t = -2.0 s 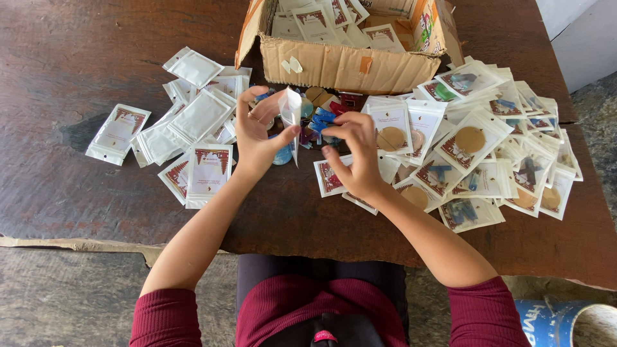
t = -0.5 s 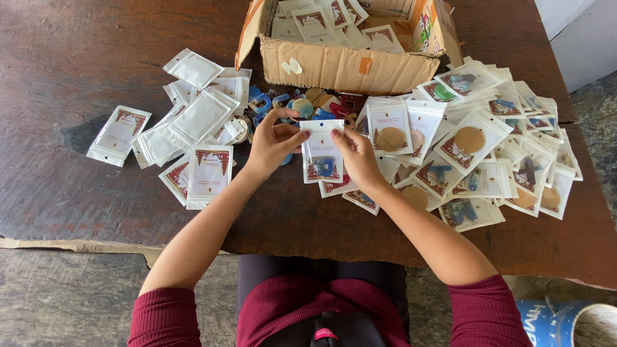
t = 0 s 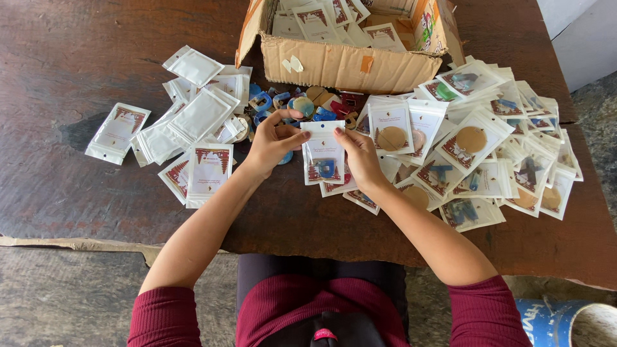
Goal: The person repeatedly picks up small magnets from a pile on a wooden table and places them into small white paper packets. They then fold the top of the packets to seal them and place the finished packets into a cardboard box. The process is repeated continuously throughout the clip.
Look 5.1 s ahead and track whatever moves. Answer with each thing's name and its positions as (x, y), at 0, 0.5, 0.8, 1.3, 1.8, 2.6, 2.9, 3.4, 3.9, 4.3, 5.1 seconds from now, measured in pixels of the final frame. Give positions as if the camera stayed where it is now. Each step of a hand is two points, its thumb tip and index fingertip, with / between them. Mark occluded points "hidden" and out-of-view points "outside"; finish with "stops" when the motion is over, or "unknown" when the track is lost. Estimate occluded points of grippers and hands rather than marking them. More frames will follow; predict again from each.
white packet with red print: (323, 152) (352, 103) (388, 101) (410, 103) (336, 115) (319, 149) (317, 149) (316, 154) (315, 154) (315, 148) (329, 146)
blue letter D magnet: (326, 168) hidden hidden hidden (349, 129) hidden hidden (302, 160) (301, 160) (311, 161) (331, 162)
left hand: (309, 134)/(302, 117) (300, 120)/(294, 104) (296, 122)/(294, 106) (297, 122)/(297, 109) (301, 120)/(296, 100) (336, 169)/(330, 128) (335, 168)/(336, 137) (336, 171)/(325, 144) (331, 168)/(323, 148) (332, 162)/(327, 128) (308, 130)/(297, 108)
right hand: (337, 131)/(327, 134) (357, 118)/(347, 110) (370, 121)/(379, 106) (393, 120)/(402, 108) (332, 136)/(343, 109) (325, 144)/(331, 125) (322, 146)/(330, 128) (326, 141)/(329, 130) (323, 145)/(330, 135) (327, 139)/(330, 132) (338, 125)/(342, 130)

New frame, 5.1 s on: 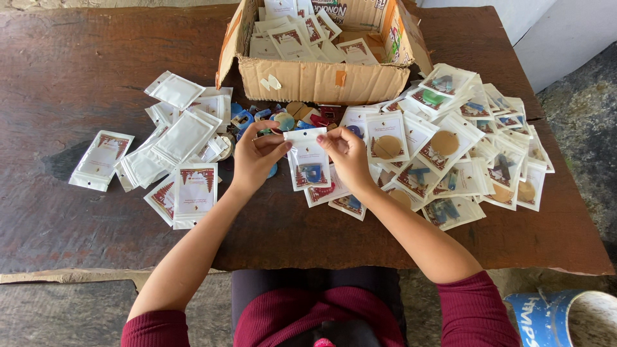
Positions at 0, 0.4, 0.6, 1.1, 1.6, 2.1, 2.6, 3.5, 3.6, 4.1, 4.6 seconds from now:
white packet with red print: (308, 158) (306, 159) (307, 159) (332, 129) (362, 120) (372, 120) (366, 123) (382, 122) stops
blue letter D magnet: (311, 173) (309, 174) (310, 174) (337, 147) hidden hidden hidden (381, 127) stops
white packet with red print: (186, 135) (186, 135) (186, 135) (186, 135) (186, 135) (171, 140) (215, 142) (296, 147) (289, 151) (292, 153) (281, 147)
left hand: (288, 144)/(277, 125) (287, 142)/(275, 127) (288, 143)/(275, 128) (279, 135)/(272, 121) (283, 146)/(280, 133) (209, 143)/(203, 110) (207, 121)/(208, 96) (310, 167)/(294, 122) (314, 174)/(305, 134) (307, 167)/(300, 133) (301, 160)/(287, 125)
right hand: (317, 137)/(322, 142) (319, 136)/(321, 142) (320, 137)/(322, 142) (350, 121)/(344, 114) (345, 137)/(352, 121) (360, 122)/(359, 102) (343, 127)/(338, 115) (313, 151)/(312, 144) (309, 153)/(309, 146) (308, 152)/(308, 143) (308, 152)/(295, 149)

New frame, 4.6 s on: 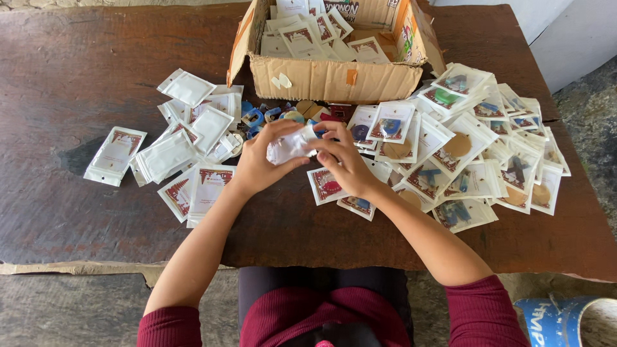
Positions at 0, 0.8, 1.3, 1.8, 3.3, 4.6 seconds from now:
white packet with red print: (291, 146) (270, 127) (277, 130) (286, 134) (297, 145) (299, 147)
blue letter M magnet: hidden (313, 132) (325, 122) (324, 115) (316, 146) (310, 145)
left hand: (311, 159)/(297, 123) (287, 134)/(258, 108) (293, 140)/(272, 115) (300, 145)/(281, 118) (309, 162)/(299, 119) (311, 165)/(303, 123)
right hand: (317, 151)/(304, 147) (316, 143)/(319, 136) (343, 119)/(340, 127) (340, 125)/(334, 114) (329, 141)/(325, 133) (323, 145)/(329, 140)

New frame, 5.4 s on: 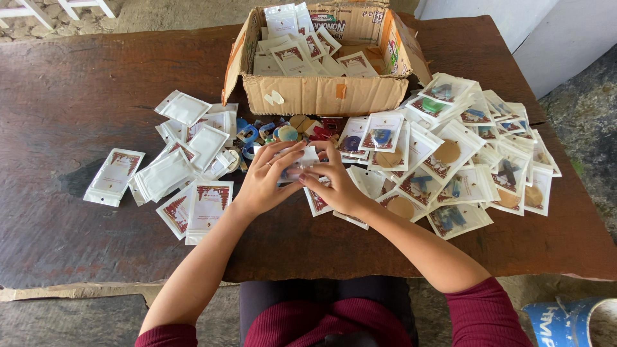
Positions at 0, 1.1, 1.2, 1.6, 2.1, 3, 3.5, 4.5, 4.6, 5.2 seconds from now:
white packet with red print: (299, 166) (307, 178) (308, 177) (305, 175) (306, 175) (362, 130) (351, 137) (363, 134) stops
blue letter M magnet: hidden (309, 189) (310, 187) (308, 186) (308, 185) (335, 156) (350, 140) (359, 139) stops
white packet with red print: (206, 146) (206, 146) (206, 146) (206, 146) (206, 146) (206, 146) (201, 151) (293, 149) (293, 155) (292, 164)
left hand: (311, 178)/(303, 150) (296, 159)/(294, 149) (295, 159)/(292, 147) (291, 157)/(284, 138) (289, 157)/(279, 135) (276, 152)/(274, 134) (240, 155)/(235, 130) (276, 150)/(257, 126) (309, 168)/(286, 128) (311, 186)/(307, 145)
right hand: (301, 178)/(301, 180) (307, 162)/(317, 165) (313, 159)/(320, 162) (318, 152)/(318, 158) (318, 153)/(319, 160) (358, 138)/(364, 121) (343, 139)/(341, 126) (323, 154)/(322, 150) (322, 158)/(319, 154) (315, 163)/(314, 155)

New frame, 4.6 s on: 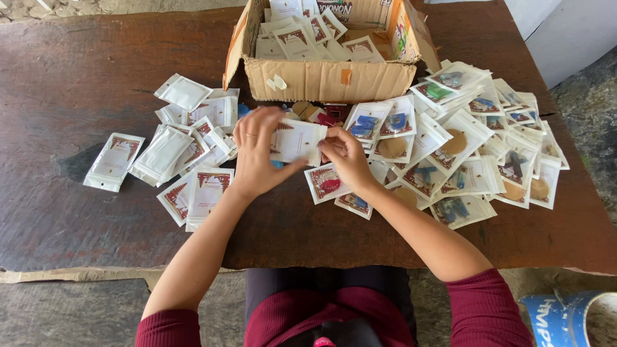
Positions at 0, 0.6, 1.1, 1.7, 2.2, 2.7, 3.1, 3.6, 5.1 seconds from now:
white packet with red print: (294, 142) (293, 152) (288, 146) (293, 152) (281, 136) (286, 139) (286, 138) (292, 146) (305, 162)
blue ring-shaped letter magnet: hidden hidden hidden hidden hidden hidden hidden (318, 140) (304, 174)
left hand: (310, 156)/(287, 114) (312, 174)/(309, 132) (303, 169)/(297, 122) (311, 172)/(301, 130) (294, 145)/(280, 114) (301, 152)/(284, 118) (301, 152)/(283, 119) (307, 161)/(292, 123) (296, 149)/(279, 137)
right hand: (323, 146)/(321, 142) (316, 151)/(316, 143) (317, 148)/(315, 140) (328, 154)/(304, 140) (344, 132)/(343, 127) (331, 147)/(336, 140) (326, 139)/(333, 140) (327, 134)/(324, 139) (317, 149)/(321, 153)

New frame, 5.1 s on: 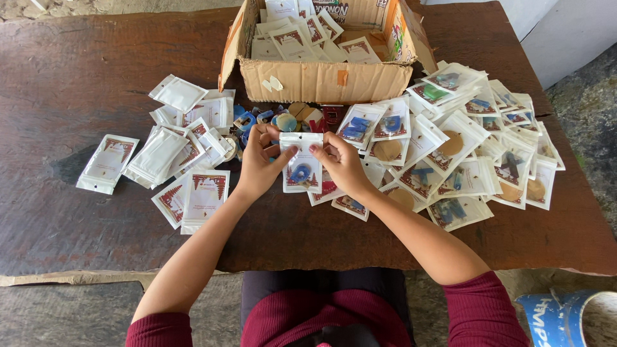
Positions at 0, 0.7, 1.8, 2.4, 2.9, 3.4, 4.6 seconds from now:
white packet with red print: (302, 162) (305, 163) (405, 100) (389, 99) (389, 105) stops
white packet with red print: hidden hidden hidden hidden hidden (284, 143) (296, 157)
left hand: (293, 149)/(276, 136) (289, 143)/(275, 129) (280, 142)/(276, 124) (248, 139)/(243, 121) (242, 158)/(244, 121) (298, 160)/(297, 153) (308, 173)/(301, 137)
right hand: (314, 149)/(318, 152) (319, 143)/(322, 154) (384, 103)/(379, 106) (377, 112)/(369, 107) (337, 135)/(326, 133) (303, 160)/(302, 156) (310, 152)/(312, 146)

